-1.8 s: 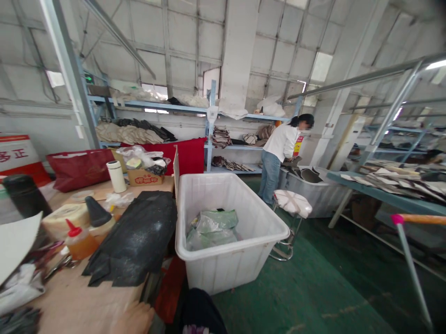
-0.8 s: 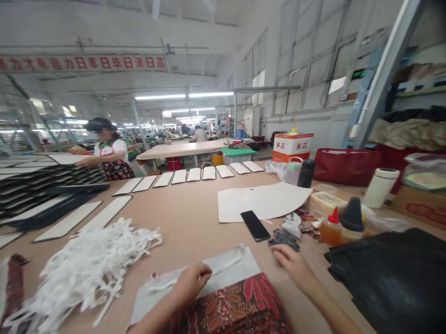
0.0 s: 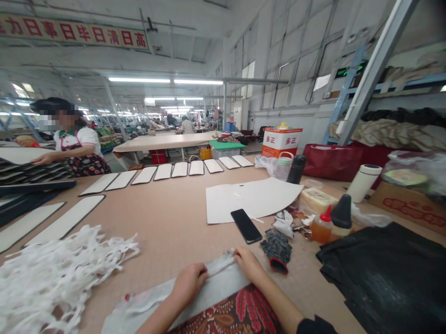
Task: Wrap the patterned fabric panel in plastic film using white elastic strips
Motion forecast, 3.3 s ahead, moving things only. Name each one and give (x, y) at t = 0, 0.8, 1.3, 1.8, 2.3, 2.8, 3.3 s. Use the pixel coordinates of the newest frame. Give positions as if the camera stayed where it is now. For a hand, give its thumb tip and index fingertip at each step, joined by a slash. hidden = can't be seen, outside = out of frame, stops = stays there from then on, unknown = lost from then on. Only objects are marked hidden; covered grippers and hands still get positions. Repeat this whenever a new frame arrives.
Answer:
red patterned fabric panel with translucent white film edge: (206, 304) (185, 326) (185, 327) (185, 329) (187, 326) (190, 327) (194, 319)
left hand: (205, 276)/(207, 278) (120, 317)/(124, 317) (121, 306)/(123, 319) (118, 317)/(123, 318) (117, 318)/(122, 314) (116, 321)/(122, 311) (125, 314)/(135, 311)

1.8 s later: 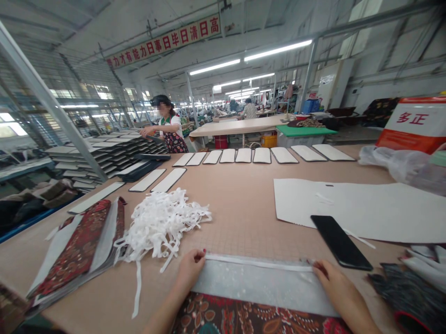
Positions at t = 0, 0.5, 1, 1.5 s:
red patterned fabric panel with translucent white film edge: (258, 302) (258, 300) (261, 303) (267, 300)

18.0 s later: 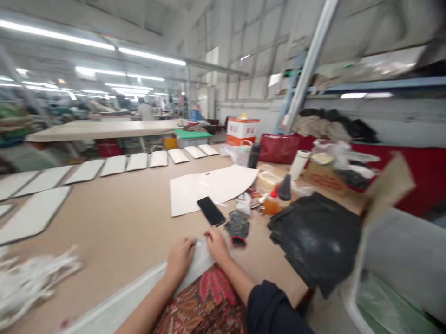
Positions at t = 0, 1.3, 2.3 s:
red patterned fabric panel with translucent white film edge: hidden (168, 315) (171, 305)

